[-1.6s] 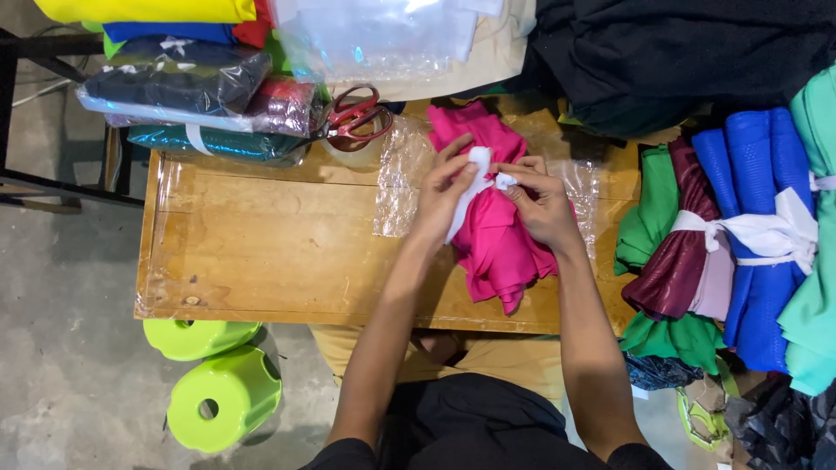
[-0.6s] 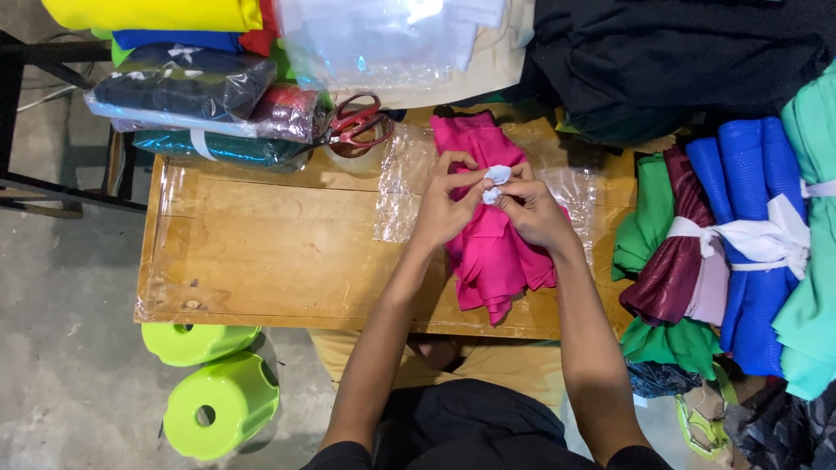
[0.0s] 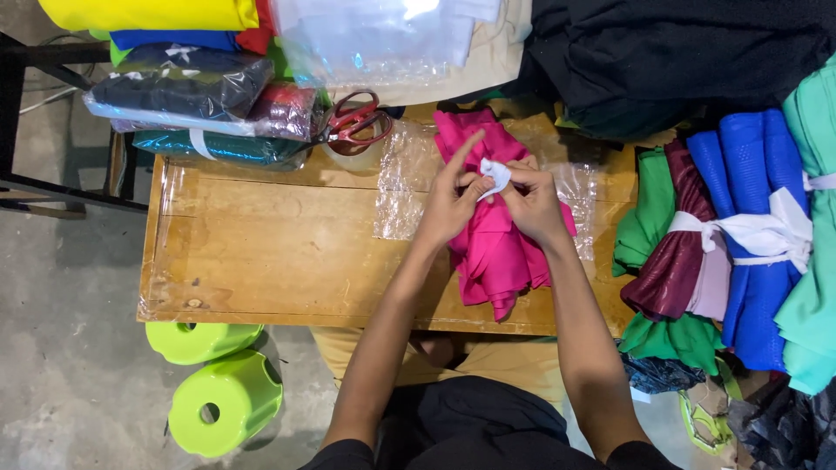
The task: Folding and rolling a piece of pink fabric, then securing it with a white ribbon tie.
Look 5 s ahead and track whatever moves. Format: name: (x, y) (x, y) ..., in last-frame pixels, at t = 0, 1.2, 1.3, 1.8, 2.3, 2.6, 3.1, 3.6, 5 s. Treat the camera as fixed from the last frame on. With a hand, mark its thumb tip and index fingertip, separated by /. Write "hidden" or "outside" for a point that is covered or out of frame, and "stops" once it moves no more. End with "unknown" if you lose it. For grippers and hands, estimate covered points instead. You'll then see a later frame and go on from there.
left hand: (496, 179)/(486, 132) (490, 177)/(489, 170) (488, 172)/(487, 167) (482, 169)/(487, 167) (486, 175)/(486, 175) (484, 174)/(483, 176) (485, 172)/(486, 175) (476, 176)/(473, 181) (476, 181)/(478, 182)
right hand: (491, 179)/(480, 179) (498, 167)/(487, 170) (499, 185)/(490, 171) (497, 185)/(494, 187) (488, 195)/(497, 189) (497, 184)/(512, 158) (502, 181)/(506, 181) (503, 185)/(511, 189) (518, 193)/(516, 189)

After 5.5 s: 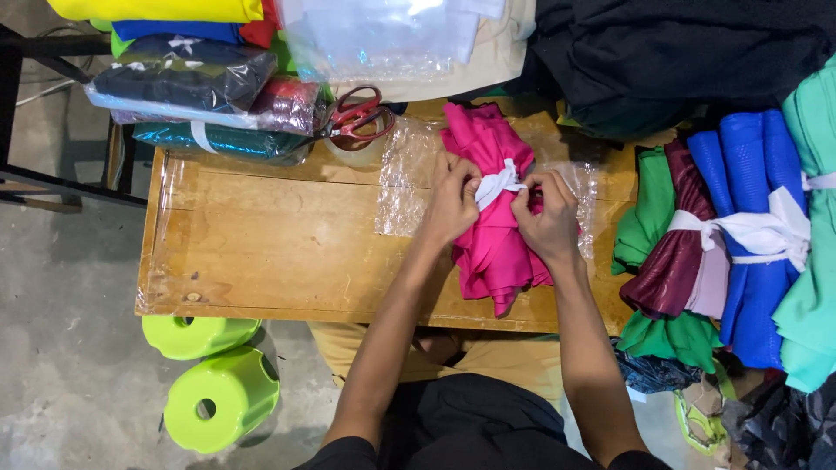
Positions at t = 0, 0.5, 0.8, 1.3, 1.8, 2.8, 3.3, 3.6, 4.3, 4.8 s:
white ribbon tie: (498, 184) (497, 184) (496, 186) (495, 187) (499, 182) (500, 182) (492, 188) (518, 214) (496, 225) (500, 209)
left hand: (478, 179)/(480, 180) (486, 189)/(476, 191) (477, 190)/(468, 193) (475, 191)/(465, 200) (482, 181)/(466, 201) (481, 189)/(463, 204) (422, 194)/(411, 163) (395, 183)/(388, 158) (459, 256)/(480, 177) (482, 235)/(471, 174)
right hand: (524, 189)/(525, 187) (520, 186)/(525, 193) (534, 181)/(543, 194) (531, 183)/(533, 197) (514, 171)/(523, 197) (515, 176)/(526, 169) (482, 236)/(517, 172) (516, 244)/(515, 179) (502, 243)/(509, 175) (498, 228)/(529, 171)

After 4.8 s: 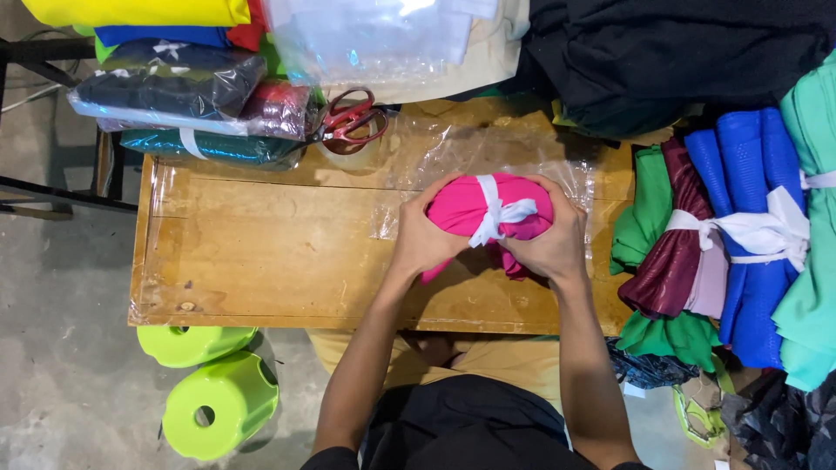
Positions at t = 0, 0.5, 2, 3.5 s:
pink fabric bundle: (489, 215) (497, 224) (501, 242) (503, 227)
white ribbon tie: (495, 214) (507, 213) (516, 228) (526, 200)
left hand: (477, 240)/(465, 178) (495, 247)/(478, 187) (489, 265)/(497, 241) (477, 246)/(493, 215)
right hand: (493, 233)/(523, 175) (499, 231)/(530, 177) (501, 262)/(499, 202) (478, 279)/(500, 215)

